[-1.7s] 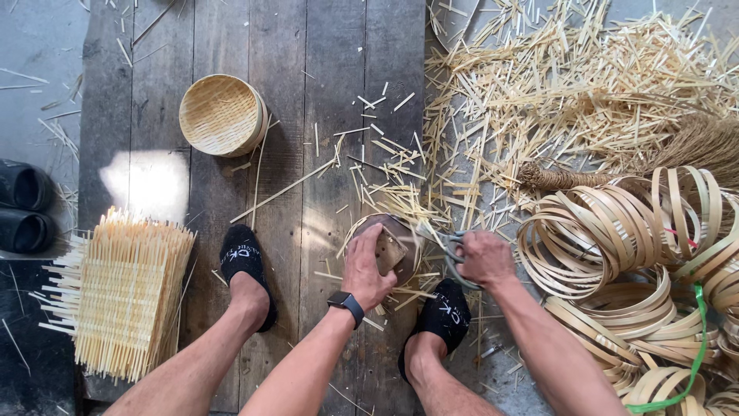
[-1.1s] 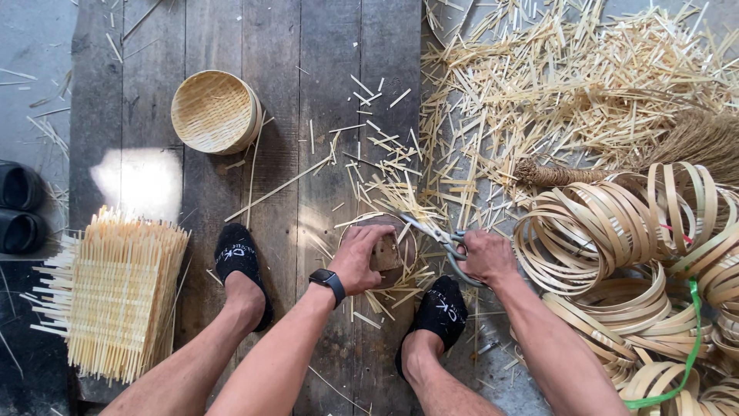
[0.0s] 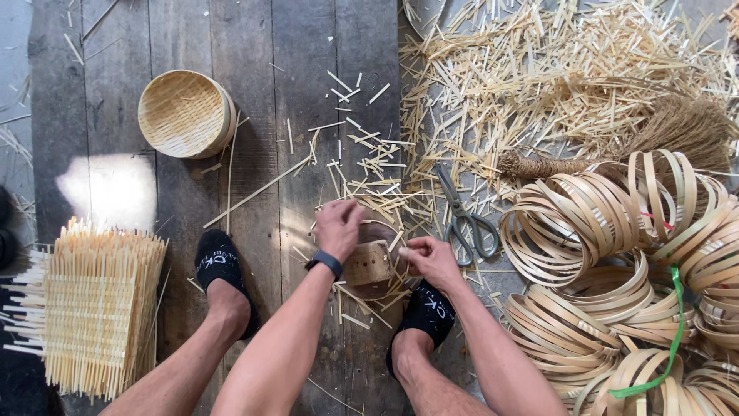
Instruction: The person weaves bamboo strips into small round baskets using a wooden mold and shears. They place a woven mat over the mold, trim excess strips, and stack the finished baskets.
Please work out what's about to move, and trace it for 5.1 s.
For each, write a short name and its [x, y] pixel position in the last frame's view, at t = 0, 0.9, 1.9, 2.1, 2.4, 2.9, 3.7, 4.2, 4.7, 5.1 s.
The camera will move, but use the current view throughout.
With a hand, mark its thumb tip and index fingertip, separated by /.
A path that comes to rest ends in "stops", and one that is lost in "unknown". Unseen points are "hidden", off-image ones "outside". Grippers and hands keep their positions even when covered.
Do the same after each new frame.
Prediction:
round wooden mold with block handle: [371, 260] [372, 264] [390, 266] [393, 262] [431, 268] [417, 283] [420, 283] [418, 282] [405, 278] [368, 245]
small round woven basket: [371, 260] [372, 265] [377, 255] [371, 250] [341, 242] [356, 249] [183, 114] [178, 114] stops
left hand: [358, 210]/[354, 206] [349, 282]/[349, 278] [372, 260]/[368, 239] [344, 237]/[353, 229] [291, 242]/[305, 233] [322, 286]/[341, 270] [205, 158]/[209, 148] [200, 156]/[206, 150] [261, 182]/[250, 157] [334, 241]/[331, 225]
right hand: [403, 254]/[408, 248] [402, 274]/[399, 274] [387, 266]/[388, 251] [404, 265]/[392, 249] [463, 274]/[436, 254] [446, 289]/[424, 278] [447, 285]/[436, 263] [447, 282]/[434, 263] [433, 275]/[412, 257] [401, 249]/[390, 247]

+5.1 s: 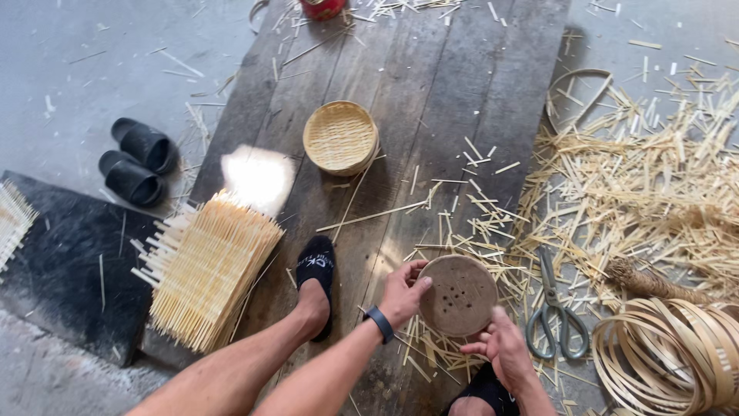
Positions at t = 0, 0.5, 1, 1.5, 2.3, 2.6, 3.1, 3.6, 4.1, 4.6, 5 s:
woven bamboo mat: hidden [217, 254] [179, 180] [455, 291] [454, 288] [452, 286] [453, 279] [460, 269] [471, 302] stops
left hand: [431, 280]/[430, 265] [250, 276]/[225, 252] [162, 201]/[159, 197] [444, 355]/[459, 336] [427, 314]/[460, 285] [430, 321]/[458, 287] [429, 316]/[461, 283] [445, 310]/[467, 272] [562, 363]/[574, 322] [585, 405]/outside [554, 318]/[529, 391]
right hand: [493, 311]/[478, 305] [483, 332]/[471, 335] [495, 332]/[482, 329] [510, 308]/[496, 301] [488, 303]/[493, 294] [487, 302]/[493, 293] [563, 315]/[579, 308] outside outside outside [528, 399]/[541, 389]

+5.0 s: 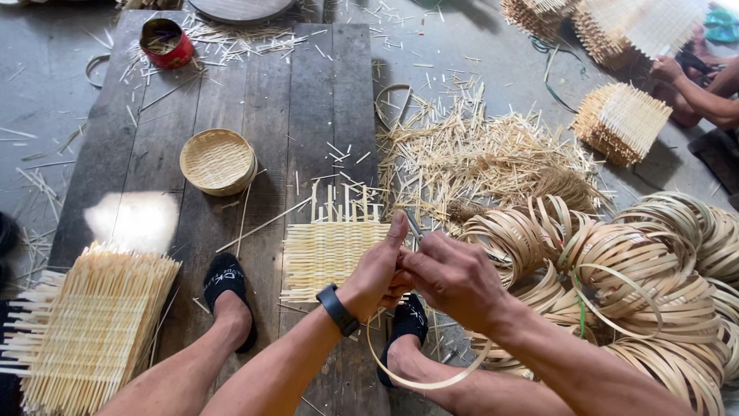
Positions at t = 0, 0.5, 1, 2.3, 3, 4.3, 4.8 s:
woven bamboo mat: [333, 259] [333, 259] [333, 259] [333, 259] [333, 259] [347, 225] [350, 227]
bamboo strip hoop: [427, 324] [398, 267] [387, 258] [348, 256] [351, 255] [352, 242] hidden
left hand: [394, 212]/[397, 269] [350, 210]/[373, 229] [348, 208]/[343, 230] [313, 252]/[310, 248] [316, 249]/[311, 245] [345, 217]/[346, 214] [346, 214]/[344, 213]
right hand: [398, 273]/[402, 261] [426, 212]/[417, 213] [436, 215]/[423, 238] [380, 250]/[383, 244] [382, 249]/[384, 246] [334, 269]/[336, 238] [353, 222]/[353, 208]

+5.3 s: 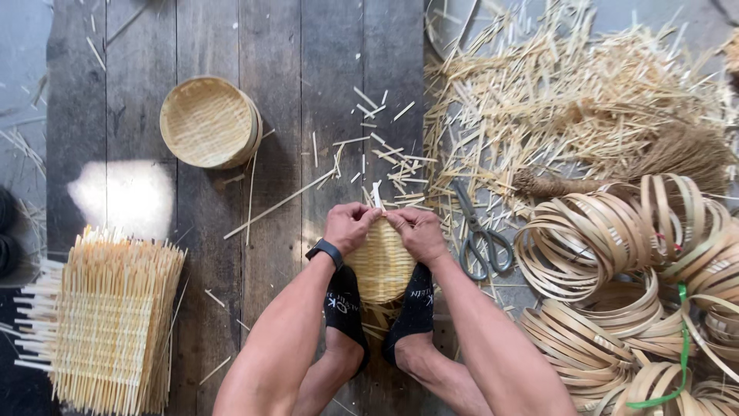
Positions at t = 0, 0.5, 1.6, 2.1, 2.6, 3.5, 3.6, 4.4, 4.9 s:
metal shears: [476, 229] [476, 229] [476, 229] [476, 229] [457, 241] [463, 284] [421, 302] [427, 266] [438, 258]
round wooden mold with block handle: hidden hidden hidden [386, 271] [367, 290] [374, 272] [375, 269] [380, 269] [381, 270]
woven bamboo mat: [381, 257] [378, 260] [379, 274] [379, 276] [365, 287] [372, 268] [373, 265] [378, 266] [379, 266]
left hand: [378, 210]/[373, 214] [377, 214]/[372, 218] [344, 240]/[328, 228] [367, 291]/[388, 284] [387, 315]/[338, 271] [389, 298]/[363, 252] [387, 298]/[365, 253] [397, 298]/[384, 254] [397, 299]/[390, 253]
right hand: [388, 216]/[386, 212] [395, 210]/[395, 227] [374, 214]/[375, 214] [527, 281]/[533, 281] [461, 279]/[479, 258] [437, 294]/[433, 307] [408, 300]/[412, 318] [449, 284]/[456, 280] [454, 273]/[467, 264]

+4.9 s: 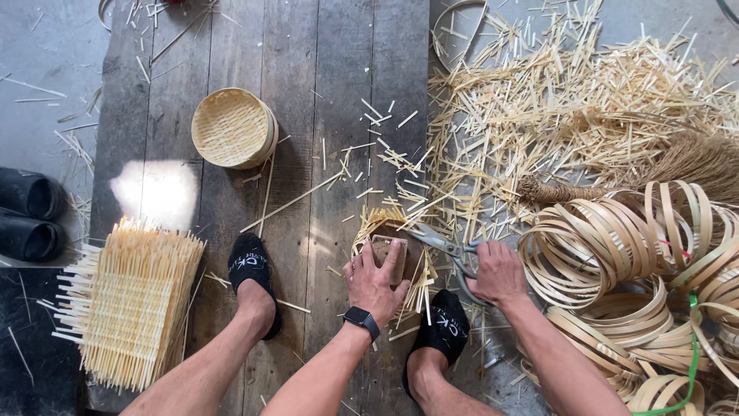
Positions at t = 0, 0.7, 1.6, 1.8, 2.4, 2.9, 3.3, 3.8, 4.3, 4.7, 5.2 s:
left hand: [405, 284]/[398, 238] [389, 286]/[386, 232] [406, 269]/[368, 231] [400, 277]/[375, 231] [404, 276]/[374, 231] [397, 280]/[378, 236] [392, 283]/[388, 238] [396, 287]/[401, 241] [400, 283]/[405, 252] [394, 292]/[407, 263] [396, 293]/[405, 254]
right hand: [468, 265]/[482, 257] [463, 256]/[473, 256] [448, 260]/[469, 251] [468, 253]/[476, 255] [474, 259]/[476, 254] [481, 261]/[481, 259] [472, 252]/[472, 253] [463, 249]/[472, 250] [472, 257]/[473, 254] [462, 259]/[474, 252] [455, 263]/[472, 251]

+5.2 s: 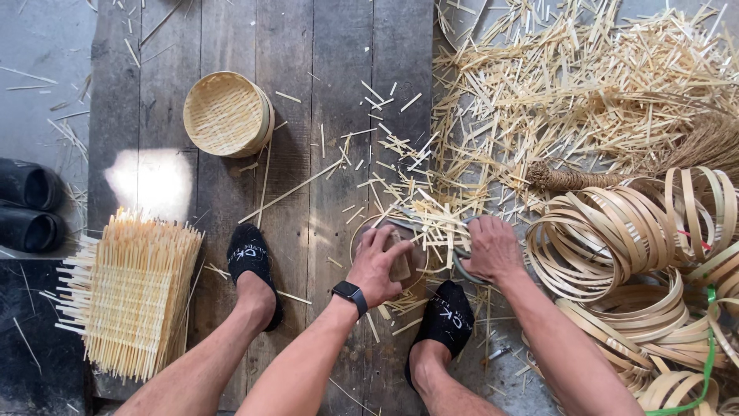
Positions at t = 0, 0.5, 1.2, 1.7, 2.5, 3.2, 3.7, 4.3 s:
metal shears: [453, 240] [479, 223] [484, 213] stops
round wooden mold with block handle: [390, 252] [390, 250] [400, 261] [398, 263] [399, 260] [417, 260] [421, 263] [433, 292]
woven bamboo mat: [389, 252] [390, 250] [400, 261] [398, 263] [399, 261] [405, 250] [408, 250] [346, 247]
left hand: [401, 284]/[409, 245] [400, 256]/[385, 213] [402, 220]/[396, 216] [369, 240]/[365, 235] [380, 274]/[384, 272] [390, 276]/[384, 251] [393, 249]/[395, 234] [316, 229]/[308, 222]
right hand: [462, 252]/[480, 240] [478, 248]/[502, 235] [428, 238]/[432, 240] [432, 266]/[434, 262] [427, 281]/[423, 285] [433, 271]/[436, 258] [419, 271]/[419, 262] [454, 300]/[433, 292]

